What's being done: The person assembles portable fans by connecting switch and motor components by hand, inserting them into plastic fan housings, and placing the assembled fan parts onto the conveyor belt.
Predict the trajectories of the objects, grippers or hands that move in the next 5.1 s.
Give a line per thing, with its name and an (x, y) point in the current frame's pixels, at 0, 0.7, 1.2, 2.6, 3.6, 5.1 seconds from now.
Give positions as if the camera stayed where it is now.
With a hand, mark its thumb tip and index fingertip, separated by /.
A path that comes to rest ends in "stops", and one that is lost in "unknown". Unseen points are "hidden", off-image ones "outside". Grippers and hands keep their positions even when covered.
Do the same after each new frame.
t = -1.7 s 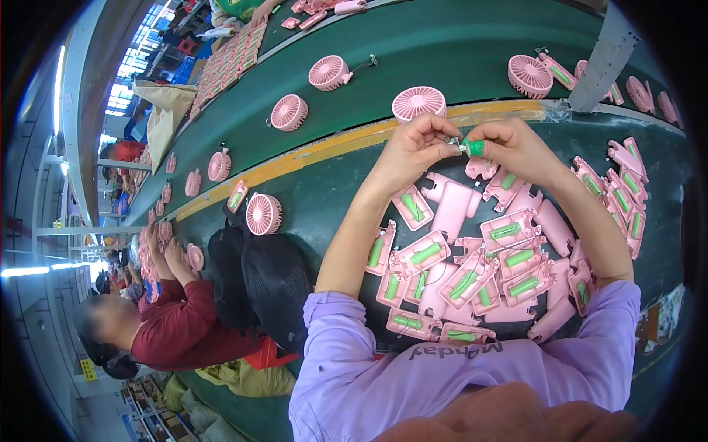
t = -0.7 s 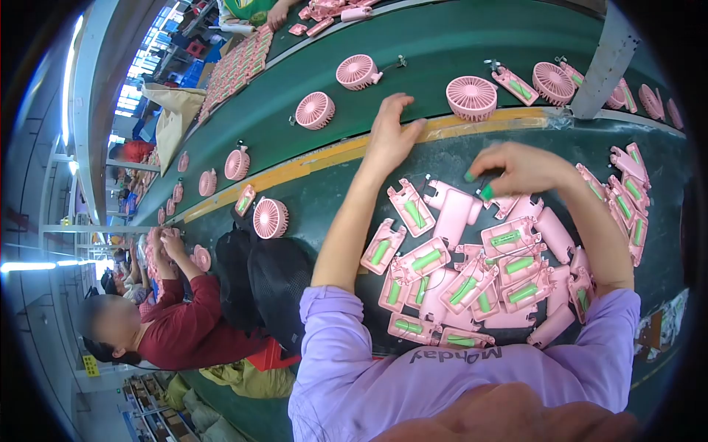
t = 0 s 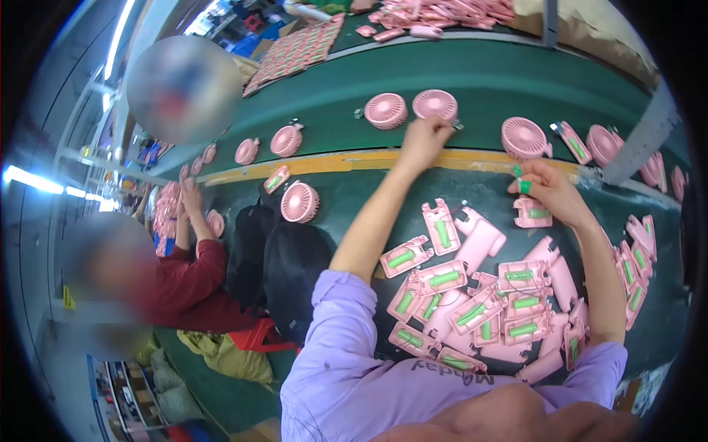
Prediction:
pink round fan head: (435, 107) (420, 154) (468, 143) (520, 131) (579, 148) (579, 148)
pink round fan head: (385, 110) (385, 110) (385, 110) (385, 110) (468, 122) (504, 141)
pink handle shell with battery: (533, 212) (504, 209) (511, 212) (550, 140) (569, 132) (569, 132)
pink handle shell with battery: (478, 246) (478, 246) (478, 246) (478, 246) (498, 199) (516, 208)
left hand: (449, 129)/(447, 129) (498, 183)/(502, 169) (503, 185)/(513, 169) (451, 133)/(452, 114) (449, 132)/(449, 120) (502, 183)/(506, 170)
right hand: (523, 185)/(516, 174) (524, 173)/(517, 167) (520, 179)/(514, 175) (569, 138)/(567, 126) (522, 212)/(523, 193) (518, 183)/(511, 182)

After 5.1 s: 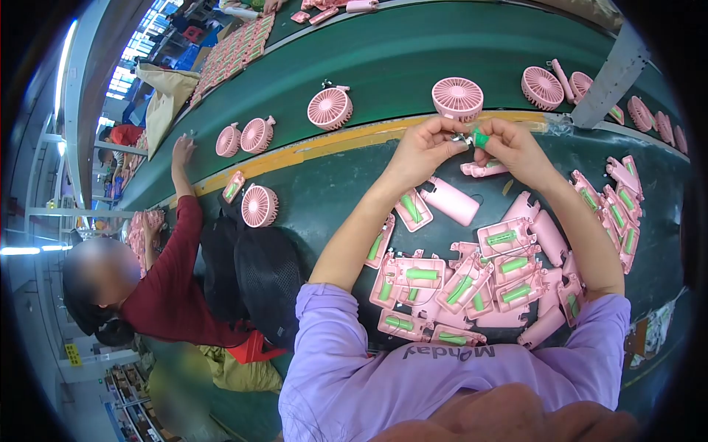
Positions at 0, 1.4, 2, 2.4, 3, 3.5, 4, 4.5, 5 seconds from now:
pink round fan head: (457, 98) (415, 119) (423, 116) (474, 84) (508, 83) stops
pink round fan head: (330, 108) (330, 108) (330, 108) (330, 108) (354, 116) (346, 124) (339, 126) (332, 140) (335, 145)
pink handle shell with battery: (485, 168) (495, 158) (493, 168) (524, 138) (559, 102) stops
pink handle shell with battery: (450, 200) (450, 200) (450, 200) (450, 200) (451, 199) (496, 143) (499, 142) (496, 141) (487, 138)
left hand: (463, 144)/(465, 129) (463, 154)/(461, 137) (463, 157)/(461, 141) (451, 126)/(447, 95) (409, 103)/(401, 94) (399, 121)/(401, 117) (408, 120)/(401, 104) (414, 130)/(416, 123) (430, 126)/(422, 119)
right hand: (482, 141)/(473, 141) (484, 142)/(478, 145) (477, 153)/(476, 157) (533, 99)/(528, 88) (467, 218)/(450, 182) (506, 128)/(500, 119) (525, 137)/(532, 131) (523, 137)/(518, 129) (507, 123)/(502, 114)

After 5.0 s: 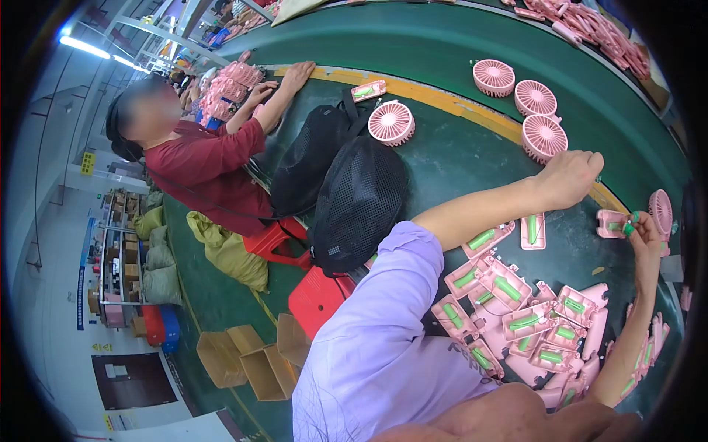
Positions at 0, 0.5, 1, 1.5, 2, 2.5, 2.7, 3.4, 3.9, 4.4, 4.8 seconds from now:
pink round fan head: (544, 137) (557, 150) (585, 168) (593, 172) (582, 166) (587, 172) (592, 177) hidden hidden hidden hidden
pink round fan head: (535, 99) (535, 99) (535, 99) (535, 99) (535, 99) (535, 99) (535, 99) (567, 137) (498, 128) stops
pink round fan head: (493, 77) (493, 77) (493, 77) (493, 77) (493, 77) (493, 77) (493, 77) (493, 77) (538, 92) (531, 92) (566, 115)
pink handle shell with battery: (614, 224) (612, 238) (624, 255) (626, 258) (615, 242) (612, 252) (618, 252) hidden hidden hidden hidden
pink handle shell with battery: (575, 306) (575, 306) (575, 306) (575, 306) (575, 306) (575, 306) (575, 306) (575, 306) (599, 268) (626, 225) (631, 223)
pink handle shell with battery: (565, 333) (565, 333) (565, 333) (565, 333) (565, 333) (565, 333) (565, 333) (565, 333) (595, 293) (620, 264) (622, 266)
left hand: (589, 180)/(589, 170) (603, 199)/(606, 189) (601, 218)/(610, 201) (604, 207)/(612, 203) (610, 214)/(615, 204) (609, 222)/(613, 212) (611, 220)/(614, 211) (597, 148)/(586, 130) (566, 118)/(559, 94) (552, 112)/(546, 96) (571, 144)/(576, 135)
right hand: (631, 226)/(631, 217) (632, 226)/(628, 212) (628, 233)/(620, 214) (628, 229)/(623, 213) (624, 224)/(617, 223) (619, 226)/(611, 226) (619, 225)/(615, 226) (620, 299)/(626, 269) (594, 303)/(606, 270) (628, 245)/(631, 232) (634, 248)/(636, 238)

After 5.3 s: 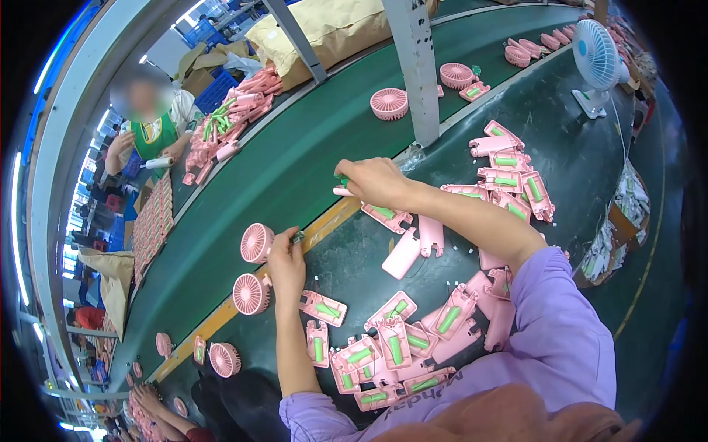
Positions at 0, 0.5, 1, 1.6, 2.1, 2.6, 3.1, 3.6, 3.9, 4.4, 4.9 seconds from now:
pink round fan head: (250, 294) (250, 294) (250, 294) (250, 294) (250, 294) (250, 294) (250, 294) (248, 293) (248, 292) (260, 281) (265, 276)
pink round fan head: (257, 243) (267, 234) (275, 226) (291, 221) (271, 235) (274, 235) (291, 215) (345, 136) stops
pink handle shell with battery: (344, 190) (335, 219) (343, 223) (355, 238) (344, 246) (331, 258) (321, 240) (374, 115) stops
pink handle shell with battery: (385, 213) (385, 213) (385, 213) (385, 213) (385, 213) (385, 213) (385, 213) (380, 211) (377, 210) (361, 205) (362, 208)
left hand: (297, 242)/(294, 231) (317, 241)/(314, 232) (317, 241)/(311, 231) (328, 244)/(322, 230) (326, 243)/(321, 229) (328, 246)/(324, 231) (319, 238)/(301, 219) (274, 260)/(275, 259) (278, 259)/(276, 258) (297, 248)/(289, 240) (320, 255)/(314, 237)
right hand: (351, 181)/(345, 173) (351, 219)/(336, 219) (339, 209)/(334, 206) (343, 233)/(334, 236) (339, 229)/(338, 231) (340, 235)/(337, 236) (339, 197)/(336, 197) (398, 195)/(402, 182) (392, 207)/(376, 188) (382, 200)/(375, 194) (387, 213)/(372, 211)

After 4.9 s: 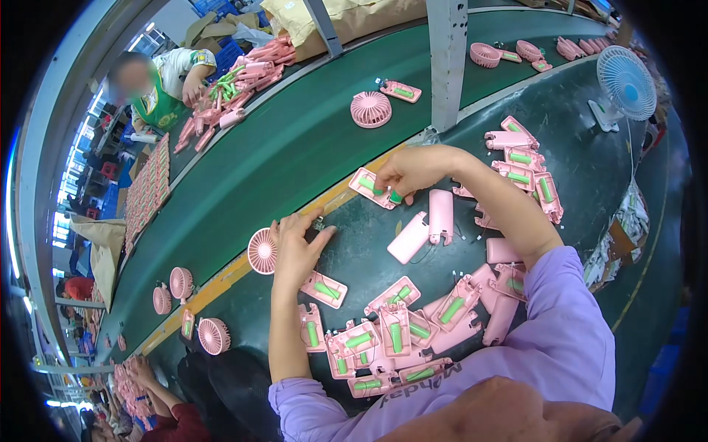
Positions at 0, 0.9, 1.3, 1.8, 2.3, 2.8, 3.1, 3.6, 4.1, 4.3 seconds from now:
pink round fan head: (263, 251) (276, 244) (285, 235) (290, 230) (294, 222) (293, 234) (271, 230) stops
pink round fan head: (180, 283) (180, 283) (180, 283) (180, 283) (180, 283) (180, 283) (180, 283) (203, 251) (196, 261) (196, 264)
pink handle shell with battery: (374, 187) (359, 206) (337, 232) (326, 245) (344, 243) (277, 212) (222, 205) stops
pink handle shell with battery: (395, 331) (395, 331) (395, 331) (395, 331) (395, 331) (395, 331) (395, 331) (373, 245) (374, 241) (373, 236)
left hand: (324, 233)/(320, 213) (323, 219)/(317, 211) (329, 221)/(326, 206) (334, 224)/(330, 210) (335, 229)/(331, 216) (278, 210)/(266, 199) (258, 219)/(230, 208) (237, 240)/(229, 234) (236, 235)/(222, 227) (228, 240)/(221, 232)
right hand: (399, 195)/(382, 191) (355, 182)/(349, 176) (345, 199)/(342, 206) (345, 212)/(340, 215) (347, 221)/(349, 227) (347, 222)/(343, 210) (395, 312)/(366, 304) (375, 228)/(362, 221) (371, 223)/(359, 216) (369, 222)/(357, 218)

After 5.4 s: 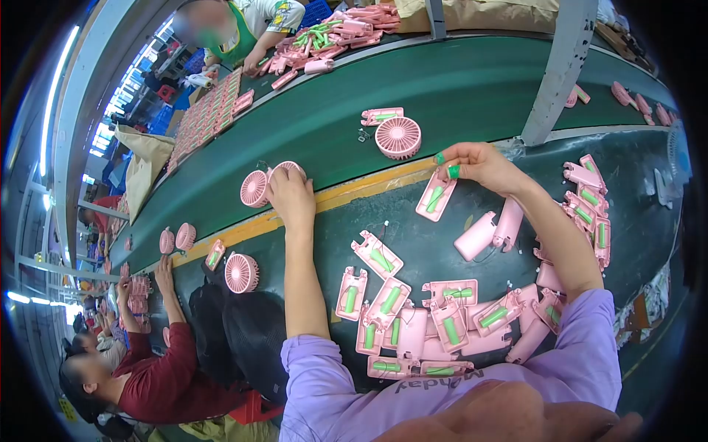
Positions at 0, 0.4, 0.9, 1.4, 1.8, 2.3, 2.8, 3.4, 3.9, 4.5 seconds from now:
pink round fan head: (288, 177) (292, 175) (300, 168) (310, 163) (323, 161) (346, 166) (364, 167) (375, 165) (376, 165) (393, 163)
pink handle shell with battery: (436, 196) (441, 187) (441, 188) (442, 188) (441, 188) (453, 186) (449, 196) (451, 210) (455, 208) (455, 214)
left hand: (308, 184)/(299, 174) (314, 184)/(306, 184) (342, 181)/(341, 168) (325, 189)/(326, 182) (357, 170)/(357, 164) (391, 177)/(392, 158) (412, 190)/(411, 173) (420, 197)/(417, 176) (419, 200)/(417, 182) (422, 205)/(422, 191)
right hand: (451, 170)/(439, 159) (451, 164)/(440, 156) (453, 160)/(443, 151) (450, 167)/(443, 164) (451, 167)/(445, 159) (447, 166)/(444, 166) (438, 176)/(434, 180) (435, 192)/(433, 195) (436, 191)/(434, 191) (438, 201)/(434, 205)

